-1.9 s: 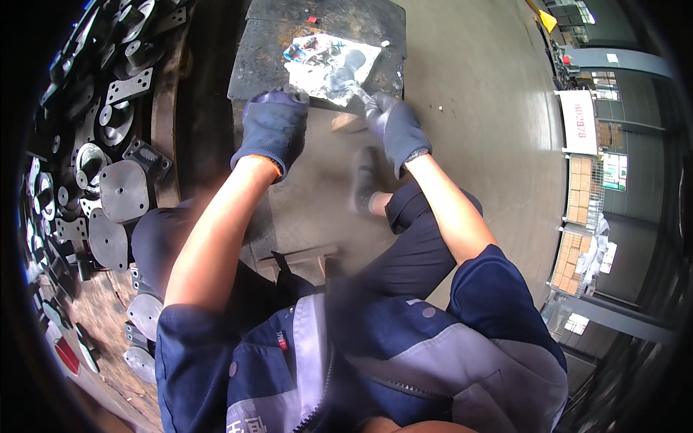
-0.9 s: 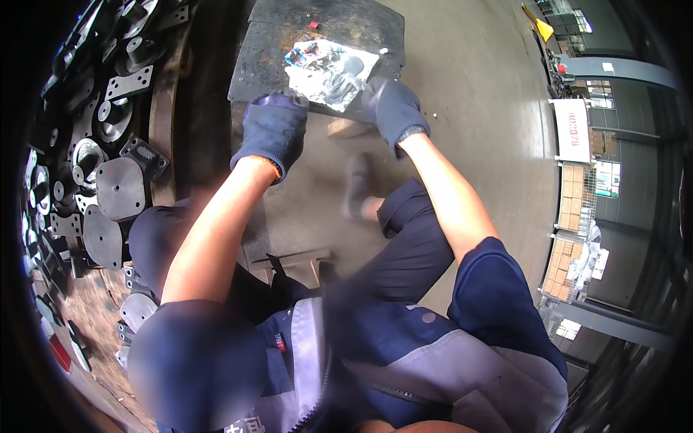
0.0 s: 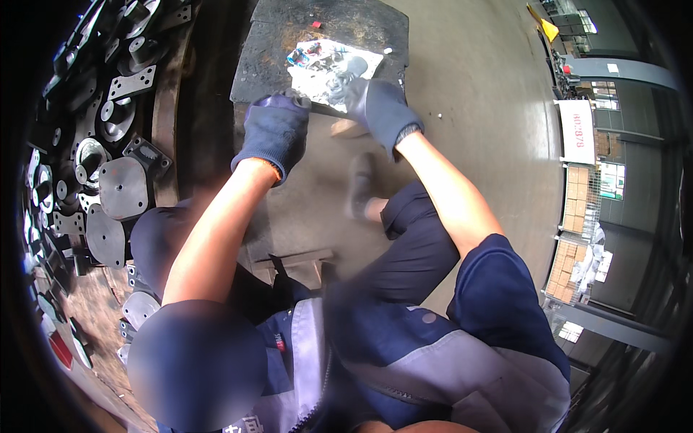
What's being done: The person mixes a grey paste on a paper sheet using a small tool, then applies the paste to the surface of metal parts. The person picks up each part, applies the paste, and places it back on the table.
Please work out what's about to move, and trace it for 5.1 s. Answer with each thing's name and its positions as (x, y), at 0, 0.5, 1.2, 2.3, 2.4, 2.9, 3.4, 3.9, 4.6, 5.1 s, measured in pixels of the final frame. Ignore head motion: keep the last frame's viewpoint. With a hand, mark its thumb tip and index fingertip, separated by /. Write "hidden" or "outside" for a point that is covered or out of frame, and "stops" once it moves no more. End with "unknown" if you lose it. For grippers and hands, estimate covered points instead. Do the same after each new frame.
small flat metal spatula: (349, 87) (358, 85) (346, 103) (351, 91) (350, 99) (344, 94) (368, 98) (343, 110) (367, 96) (349, 103)
right hand: (354, 96)/(355, 97) (363, 92)/(370, 96) (355, 117)/(360, 113) (357, 112)/(363, 113) (360, 105)/(366, 109) (349, 115)/(355, 111) (376, 111)/(379, 114) (347, 120)/(343, 124) (379, 111)/(382, 112) (359, 116)/(362, 122)

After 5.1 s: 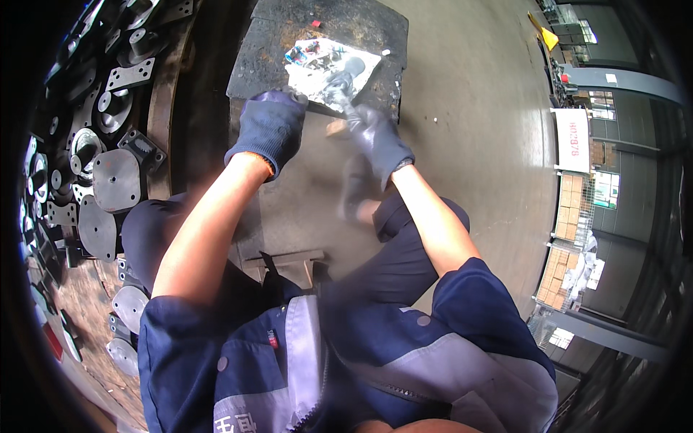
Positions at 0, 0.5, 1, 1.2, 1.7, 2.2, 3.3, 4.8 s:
small flat metal spatula: (345, 104) (361, 104) (358, 111) (348, 112) (352, 113) (352, 105) (367, 103) (359, 108)
right hand: (355, 118)/(357, 124) (369, 120)/(370, 124) (364, 125)/(365, 128) (353, 127)/(355, 130) (352, 129)/(350, 132) (351, 120)/(345, 125) (371, 112)/(375, 114) (367, 131)/(369, 125)

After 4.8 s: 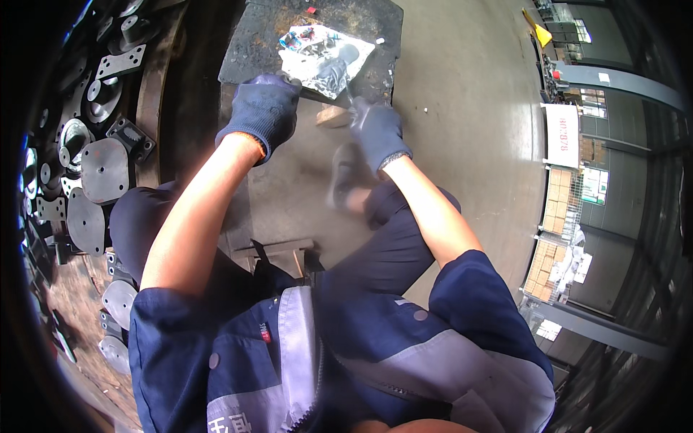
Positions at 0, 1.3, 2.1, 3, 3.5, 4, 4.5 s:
small flat metal spatula: (350, 94) (342, 106) (404, 31) (427, 64) (438, 65) (415, 52) (377, 94)
metal bracket with oval plate: (119, 301) (119, 301) (119, 301) (121, 279) (120, 274) (188, 31) (184, 71)
left hand: (284, 103)/(289, 96) (284, 102)/(292, 94) (212, 159)/(191, 139) (141, 294)/(129, 289) (104, 282)/(104, 298) (158, 21)/(155, 26) (149, 71)/(157, 79)
right hand: (358, 117)/(360, 112) (345, 116)/(340, 129) (405, 50)/(386, 45) (426, 73)/(408, 74) (440, 88)/(413, 83) (420, 77)/(400, 69) (387, 111)/(372, 115)

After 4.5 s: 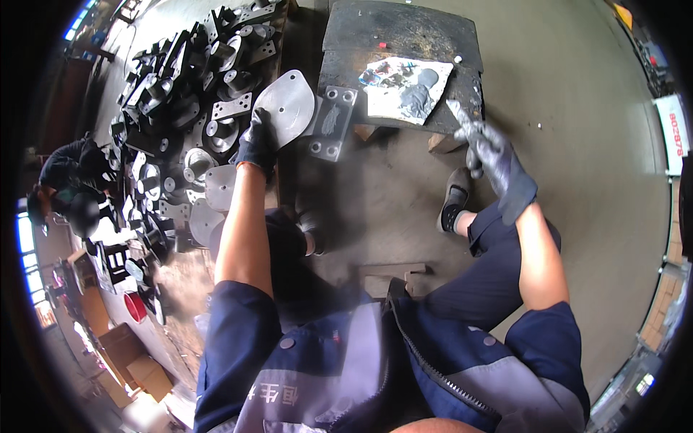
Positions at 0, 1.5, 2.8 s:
small flat metal spatula: (459, 114) (437, 126) (353, 102)
metal bracket with oval plate: (295, 110) (307, 110) (317, 103)
left hand: (260, 113)/(271, 118) (268, 113)/(272, 112) (278, 106)/(284, 111)
right hand: (471, 130)/(460, 136) (445, 138)/(449, 136) (371, 119)/(387, 122)

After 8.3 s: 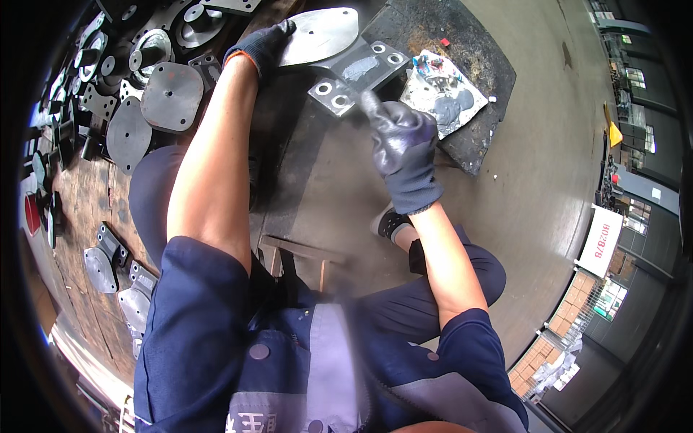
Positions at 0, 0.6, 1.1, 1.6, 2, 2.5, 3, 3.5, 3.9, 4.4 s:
small flat metal spatula: (358, 94) (360, 94) (349, 98) (347, 98) (360, 97) (399, 113) (512, 63) (486, 56) (579, 136) (589, 131)
metal bracket with oval plate: (328, 45) hidden hidden (328, 46) (327, 46) (330, 45) (372, 49) (89, 232) (79, 310) (116, 360)
right hand: (375, 106)/(375, 116) (375, 98)/(374, 113) (365, 110)/(374, 121) (369, 111)/(373, 118) (376, 102)/(379, 120) (422, 140)/(420, 127) (510, 102)/(510, 74) (496, 96)/(500, 65) (563, 133)/(561, 112) (587, 147)/(579, 130)

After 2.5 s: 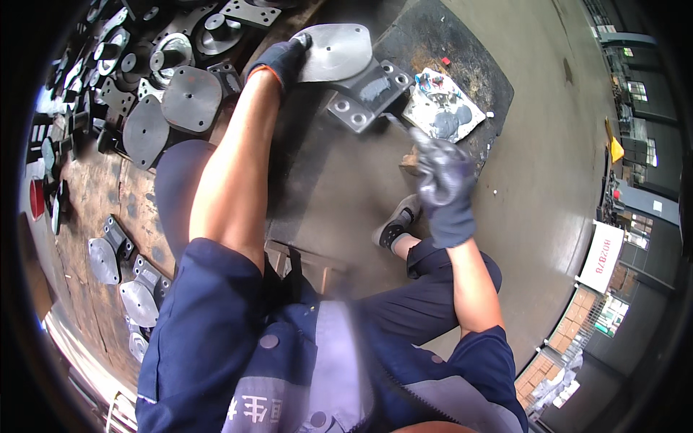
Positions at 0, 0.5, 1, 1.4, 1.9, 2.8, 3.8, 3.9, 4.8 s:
small flat metal spatula: (401, 126) (503, 79) (481, 73) (570, 146) (579, 139) (596, 223) (449, 150) (448, 151) (442, 150)
metal bracket with oval plate: (340, 62) (377, 66) (103, 215) (78, 298) (110, 354) (117, 353) hidden hidden hidden
metal bracket with oval plate: (106, 258) (106, 258) (106, 258) (106, 258) (106, 258) (110, 257) (199, 65) (251, 45) (311, 55)
left hand: (311, 38)/(301, 48) (366, 15)/(358, 11) (92, 165)/(94, 159) (67, 301)/(70, 302) (115, 350)/(117, 353) (112, 260)/(114, 256) (174, 51)/(182, 30) (226, 23)/(227, 12) (291, 13)/(286, 24)
right hand: (421, 151)/(420, 138) (500, 114)/(501, 89) (490, 110)/(494, 81) (553, 143)/(552, 124) (576, 155)/(570, 140) (595, 232)/(594, 219) (458, 163)/(461, 157) (457, 164)/(459, 157) (448, 163)/(447, 160)

